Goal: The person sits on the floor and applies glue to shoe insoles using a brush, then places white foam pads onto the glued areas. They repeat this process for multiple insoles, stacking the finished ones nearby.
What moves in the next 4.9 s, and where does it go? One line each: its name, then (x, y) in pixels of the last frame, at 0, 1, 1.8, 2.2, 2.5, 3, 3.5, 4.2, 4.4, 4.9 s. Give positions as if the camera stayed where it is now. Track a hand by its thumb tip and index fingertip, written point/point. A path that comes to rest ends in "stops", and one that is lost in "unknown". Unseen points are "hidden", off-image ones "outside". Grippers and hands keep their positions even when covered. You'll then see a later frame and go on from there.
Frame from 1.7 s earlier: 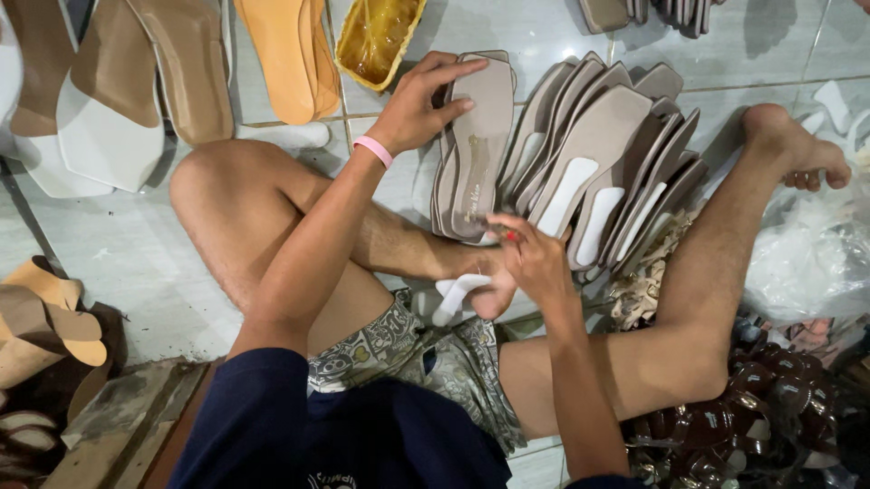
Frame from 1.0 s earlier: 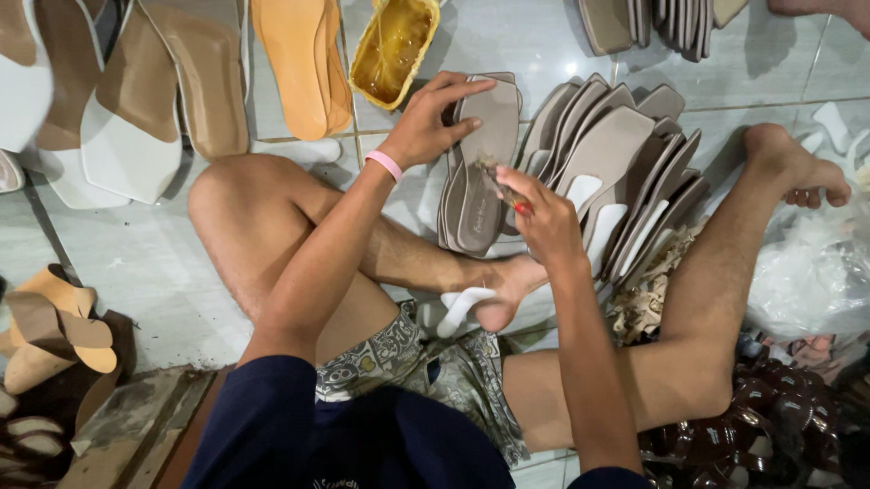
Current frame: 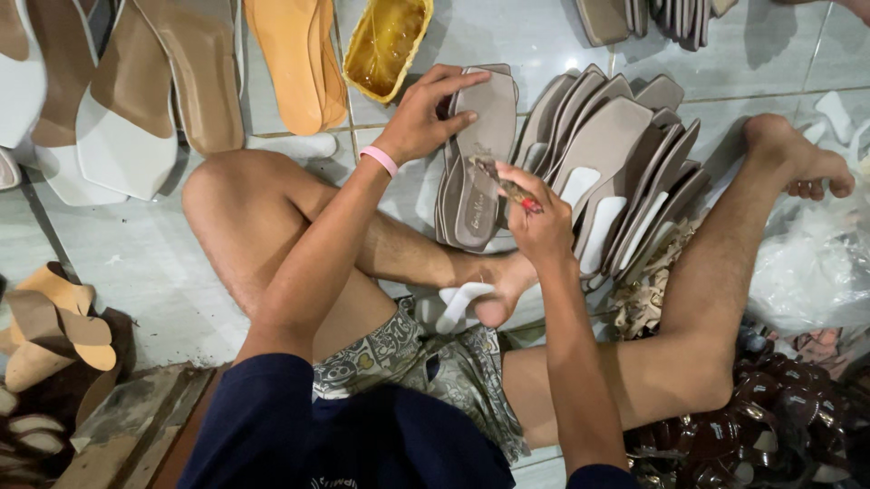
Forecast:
red-tipped glue brush: (504, 185) (497, 214) (500, 250) (500, 207) (496, 160) (506, 177) (499, 222) (511, 254) (556, 214) (398, 92)
left hand: (478, 119)/(493, 69) (476, 119)/(493, 72) (475, 118)/(491, 70) (478, 121)/(494, 70) (478, 122)/(494, 70) (478, 120)/(494, 70) (477, 121)/(493, 72) (476, 118)/(492, 71) (479, 110)/(490, 66) (440, 264)/(440, 232)
right hand: (513, 189)/(507, 171) (506, 216)/(501, 203) (513, 253)/(502, 237) (504, 205)/(501, 192) (505, 168)/(502, 152) (517, 186)/(511, 170) (513, 222)/(500, 203) (514, 254)/(511, 238) (544, 211)/(547, 196) (428, 73)/(444, 72)

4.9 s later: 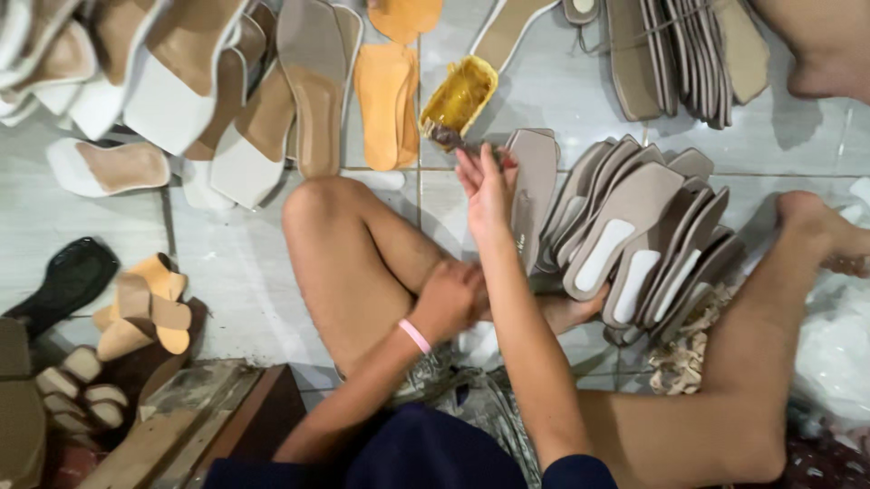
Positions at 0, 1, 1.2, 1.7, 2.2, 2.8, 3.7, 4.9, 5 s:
bunch of white foam pads: (504, 326) (514, 299) (519, 300) (460, 283) (466, 353) (502, 319) (477, 289) (502, 316) (469, 294)
left hand: (480, 303)/(484, 273) (497, 291)/(492, 278) (502, 272)/(504, 255) (465, 254)/(477, 241) (464, 356)/(478, 308) (494, 293)/(489, 266) (487, 274)/(490, 270) (503, 343)/(505, 306) (492, 318)/(499, 287)
right hand: (489, 136)/(501, 137) (544, 328)/(534, 318) (549, 315)/(542, 293) (487, 354)/(503, 332) (472, 353)/(477, 324) (537, 304)/(539, 290) (528, 317)/(529, 314) (551, 340)/(527, 297) (560, 334)/(526, 285)

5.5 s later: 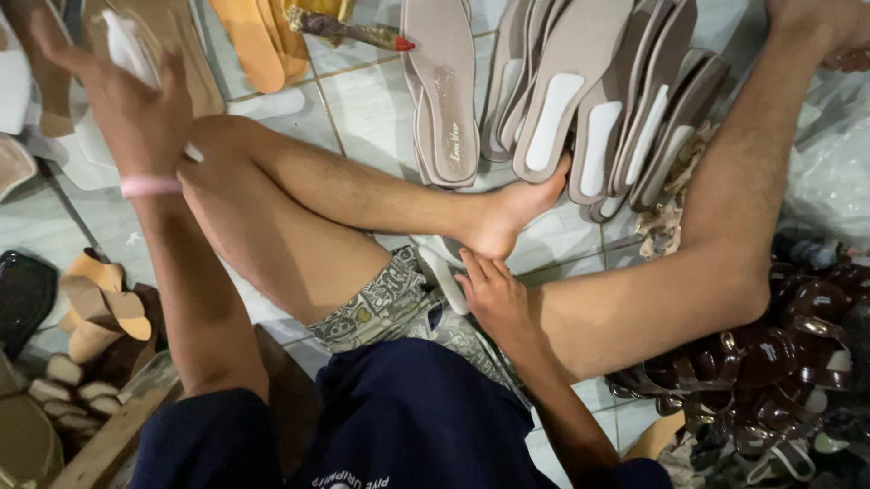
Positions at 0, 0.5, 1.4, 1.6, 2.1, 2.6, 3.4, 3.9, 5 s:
white foam pad: (444, 278) (475, 243) (485, 178) (481, 148) (463, 123) (460, 128) (462, 127) (460, 126) (455, 122)
bunch of white foam pads: (136, 61) (166, 68) stops
left hand: (169, 58)/(15, 6) (266, 132)/(230, 95) (446, 133)/(464, 115) (461, 121)/(469, 113) (454, 93)/(445, 101) (454, 99)/(443, 108) (455, 102)/(446, 111) (454, 102)/(441, 92) (451, 134)/(453, 92)
right hand: (457, 279)/(465, 253) (475, 247)/(467, 244) (489, 205)/(488, 191) (487, 180)/(491, 169) (485, 172)/(500, 149) (475, 178)/(494, 152) (473, 177)/(491, 149) (471, 175)/(484, 149) (469, 174)/(473, 145)

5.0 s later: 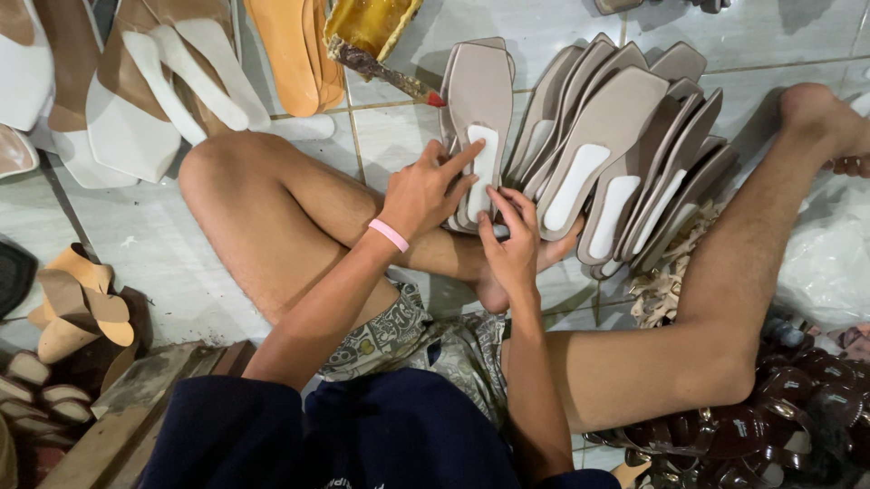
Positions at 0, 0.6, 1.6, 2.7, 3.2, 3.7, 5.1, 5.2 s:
taupe insole: (480, 132) (480, 132) (483, 135) (484, 134) (480, 133) (480, 133) (489, 146) (489, 149)
white foam pad: (480, 173) (481, 174) (482, 172) (484, 173) (479, 173) (478, 177) (483, 189) (483, 192)
left hand: (472, 180)/(481, 141) (472, 179)/(479, 140) (456, 177)/(450, 145) (478, 168)/(453, 132) (487, 166)/(452, 128) (492, 157)/(461, 131) (496, 179)/(480, 142) (496, 185)/(480, 146)

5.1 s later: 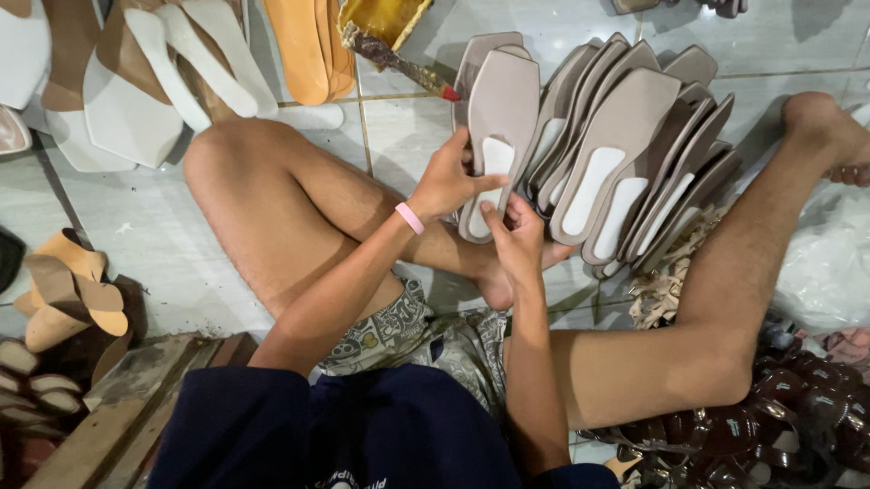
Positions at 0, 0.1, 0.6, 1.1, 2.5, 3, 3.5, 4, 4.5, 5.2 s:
taupe insole: (500, 143) (500, 146) (501, 148) (502, 152) (559, 166) (637, 139) stops
white foam pad: (492, 186) (492, 189) (490, 190) (490, 193) (545, 196) (610, 169) stops
taupe insole: (514, 52) (514, 52) (514, 52) (514, 52) (514, 52) (514, 52) (489, 93) (445, 234) (580, 201) (604, 194)
taupe insole: hidden hidden hidden hidden hidden hidden hidden (492, 115) (485, 121) (518, 200)
left hand: (503, 176)/(488, 138) (503, 182)/(488, 142) (501, 182)/(489, 141) (497, 187)/(494, 146) (482, 137)/(484, 125) (448, 180)/(448, 163) (524, 160)/(481, 79) (458, 244)/(507, 213) (499, 164)/(445, 100) (494, 240)/(490, 156)
right hand: (485, 206)/(490, 189) (484, 209)/(489, 190) (481, 208)/(484, 191) (480, 211)/(484, 194) (533, 217)/(541, 195) (556, 316)/(566, 291) (558, 278)/(558, 257) (529, 294)/(590, 258) (556, 274)/(552, 260) (579, 262)/(586, 240)

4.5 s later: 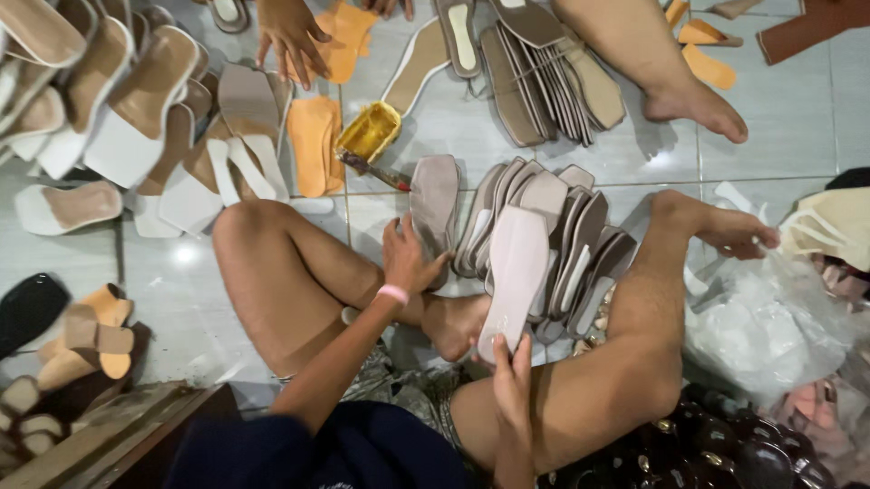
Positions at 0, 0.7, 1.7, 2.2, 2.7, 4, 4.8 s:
taupe insole: (514, 278) (538, 279) (463, 287) (386, 287) (390, 263) (433, 269) (437, 225)
taupe insole: (434, 217) (450, 260) (431, 256) (378, 284) (384, 257) (443, 266) (449, 246)
taupe insole: hidden (441, 194) (441, 194) (441, 194) (442, 215) (528, 332) (531, 324)
left hand: (451, 252)/(409, 206) (442, 301)/(434, 236) (452, 279)/(410, 244) (409, 296)/(389, 258) (414, 299)/(382, 247) (424, 251)/(440, 242) (440, 278)/(423, 233)
right hand: (501, 340)/(499, 330) (525, 335)/(532, 319) (438, 334)/(452, 310) (432, 290)/(465, 249) (444, 292)/(458, 259) (495, 354)/(510, 334) (500, 347)/(512, 327)

